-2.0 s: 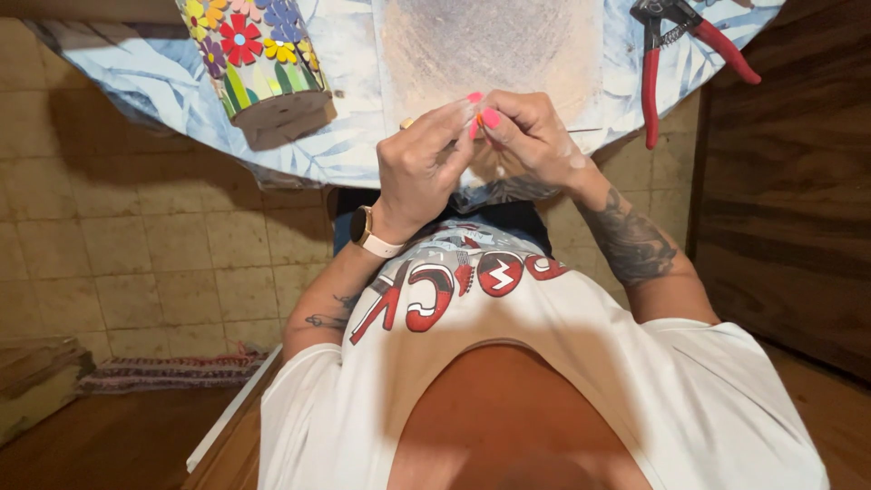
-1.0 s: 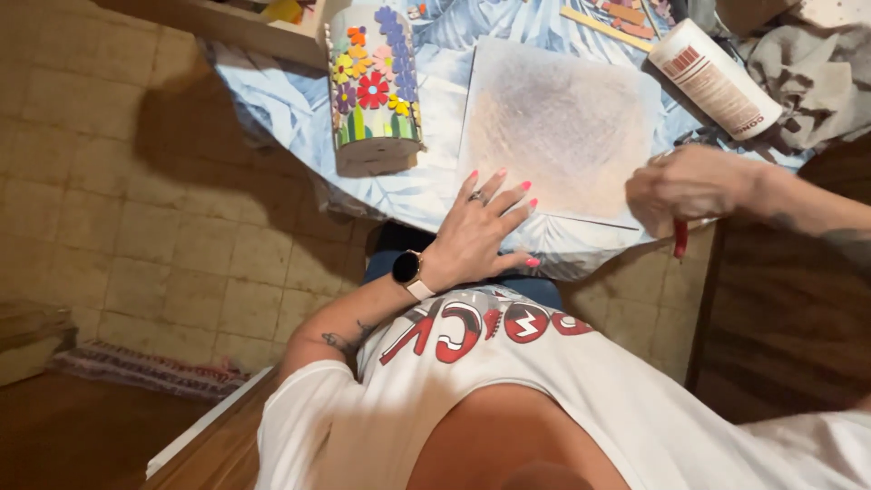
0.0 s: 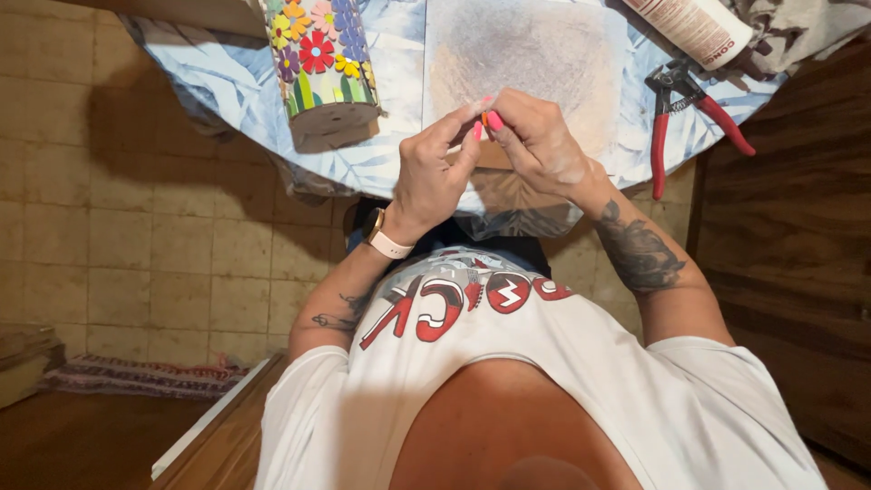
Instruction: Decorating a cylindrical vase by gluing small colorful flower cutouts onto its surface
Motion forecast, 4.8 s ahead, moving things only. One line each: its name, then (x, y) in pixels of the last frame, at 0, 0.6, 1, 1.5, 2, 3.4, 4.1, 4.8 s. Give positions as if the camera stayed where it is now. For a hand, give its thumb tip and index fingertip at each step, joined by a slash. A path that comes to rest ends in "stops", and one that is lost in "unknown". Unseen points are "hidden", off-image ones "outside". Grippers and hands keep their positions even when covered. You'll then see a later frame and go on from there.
small orange petal tile: (485, 118) hidden hidden hidden hidden (492, 139) hidden hidden
left hand: (473, 130)/(486, 101) (488, 160)/(485, 135) (507, 221)/(496, 163) (505, 224)/(496, 163) (498, 167)/(495, 117) (491, 149)/(493, 131) (495, 210)/(484, 158) (494, 172)/(484, 128)
right hand: (491, 120)/(492, 134) (499, 112)/(508, 130) (490, 131)/(499, 127) (464, 125)/(470, 123) (505, 132)/(509, 132) (495, 139)/(505, 155) (491, 136)/(502, 132) (544, 118)/(545, 115)

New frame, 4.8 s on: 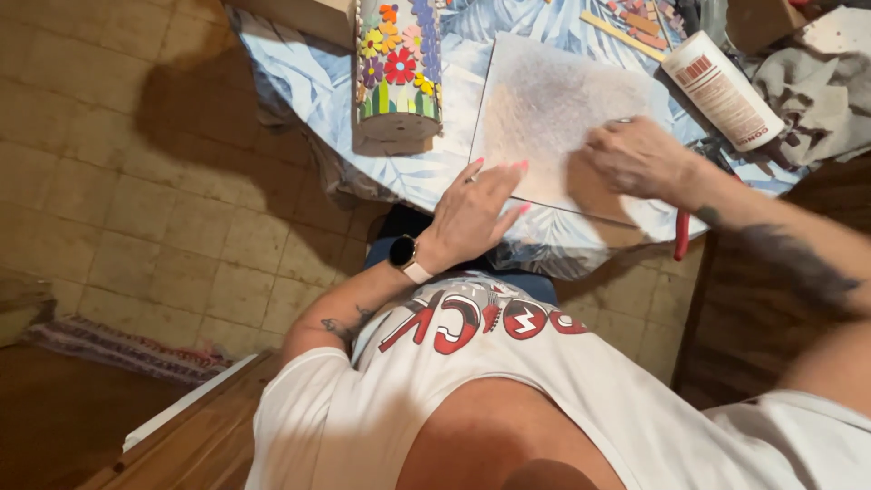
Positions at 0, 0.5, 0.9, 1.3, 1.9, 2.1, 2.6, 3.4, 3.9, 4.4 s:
small orange petal tile: hidden (530, 171) hidden hidden hidden hidden hidden hidden hidden (533, 133)
left hand: (529, 211)/(527, 171) (526, 178)/(532, 163) (533, 215)/(531, 190) (523, 250)/(528, 206) (521, 251)/(530, 205) (519, 250)/(529, 205) (513, 252)/(527, 208) (513, 256)/(528, 211) (522, 253)/(530, 206) (537, 151)/(543, 120)
right hand: (581, 173)/(582, 171) (534, 171)/(535, 182) (577, 199)/(582, 189) (518, 156)/(527, 154) (592, 202)/(598, 196) (586, 204)/(595, 198) (526, 154)/(528, 150) (548, 182)/(560, 175) (616, 203)/(622, 198) (542, 127)/(520, 144)

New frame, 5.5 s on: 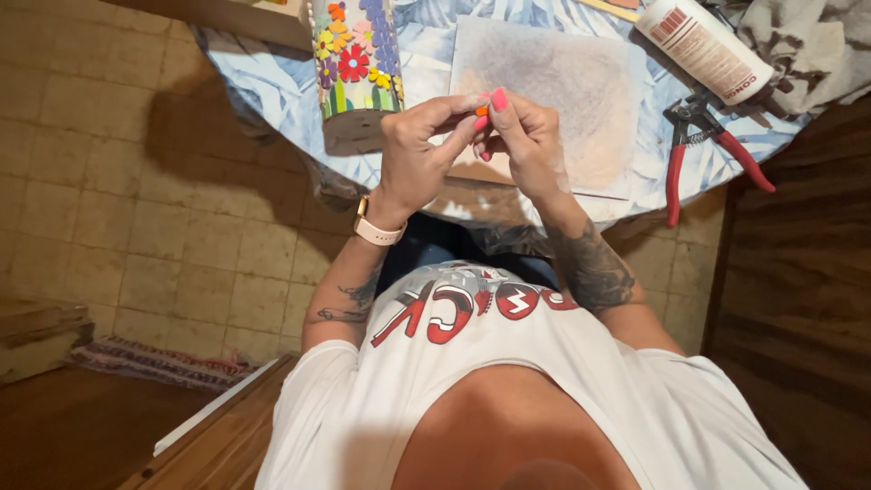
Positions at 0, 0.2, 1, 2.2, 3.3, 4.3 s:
small orange petal tile: (480, 112) (482, 111) (489, 117) hidden (497, 123) (500, 163)
white glue bottle: (704, 49) (704, 49) (704, 49) outside (697, 43) (732, 1)
left hand: (477, 113)/(484, 103) (479, 115)/(483, 100) (492, 137)/(485, 105) (493, 136)/(478, 129) (496, 124)/(487, 114) (494, 168)/(494, 166)
right hand: (493, 94)/(471, 127) (499, 94)/(472, 125) (495, 124)/(489, 121) (738, 22)/outside (653, 75)/(748, 5) (723, 61)/(779, 2)

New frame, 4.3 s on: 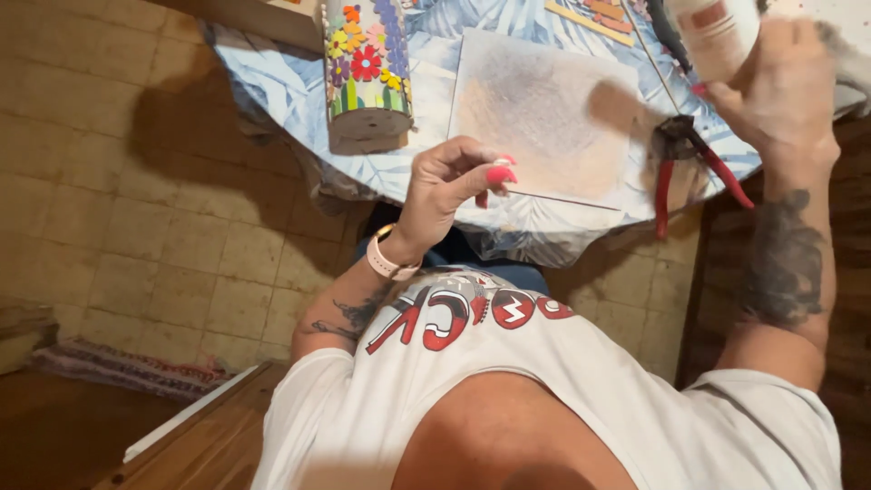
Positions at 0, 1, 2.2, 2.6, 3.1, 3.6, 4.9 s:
small orange petal tile: (505, 163) hidden (381, 26) (370, 22) (370, 21) (368, 18) (361, 10)
white glue bottle: (716, 30) (680, 71) stops
left hand: (500, 168)/(499, 166) (444, 123)/(455, 128) (330, 60)/(335, 37) (314, 51)/(329, 33) (310, 49)/(327, 25) (313, 56)/(335, 38) (292, 45)/(331, 39)
right hand: (706, 84)/(758, 33) (457, 125)/(449, 116) (392, 26)/(386, 13) (381, 25)/(369, 10) (387, 22)/(378, 2) (371, 13)/(379, 9) (411, 3)/(401, 8)

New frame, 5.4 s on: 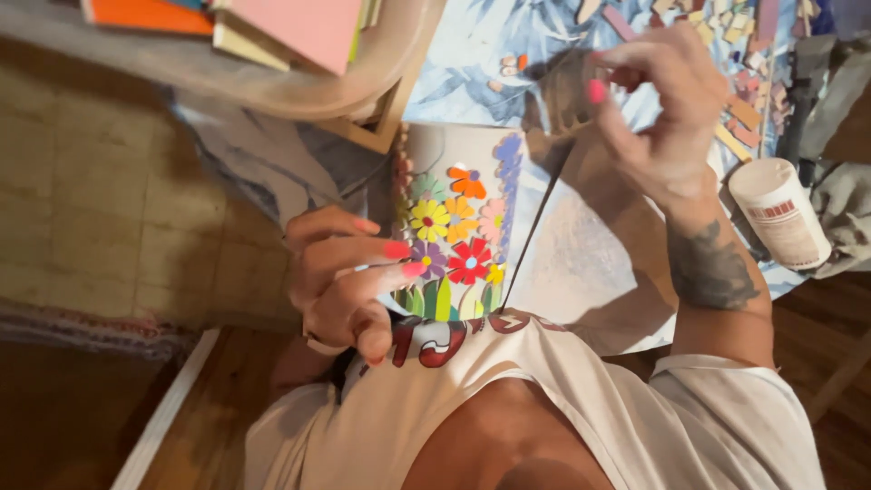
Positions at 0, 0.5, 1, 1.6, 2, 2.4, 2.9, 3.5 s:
small orange petal tile: (509, 71) (509, 71) (509, 71) (509, 71) (509, 71) (506, 89) (585, 251) (596, 369)
left hand: (371, 358)/(409, 269) (379, 361)/(415, 266) (366, 371)/(408, 276) (369, 422)/(404, 311) (409, 424)/(435, 320) (424, 437)/(447, 332) (578, 444)/(576, 415) (617, 406)/(626, 402)
right hand: (601, 78)/(599, 74) (532, 84)/(537, 58) (497, 73)/(513, 60) (545, 45)/(546, 44) (592, 49)/(590, 76) (524, 99)/(532, 81) (604, 276)/(602, 265) (618, 389)/(644, 369)

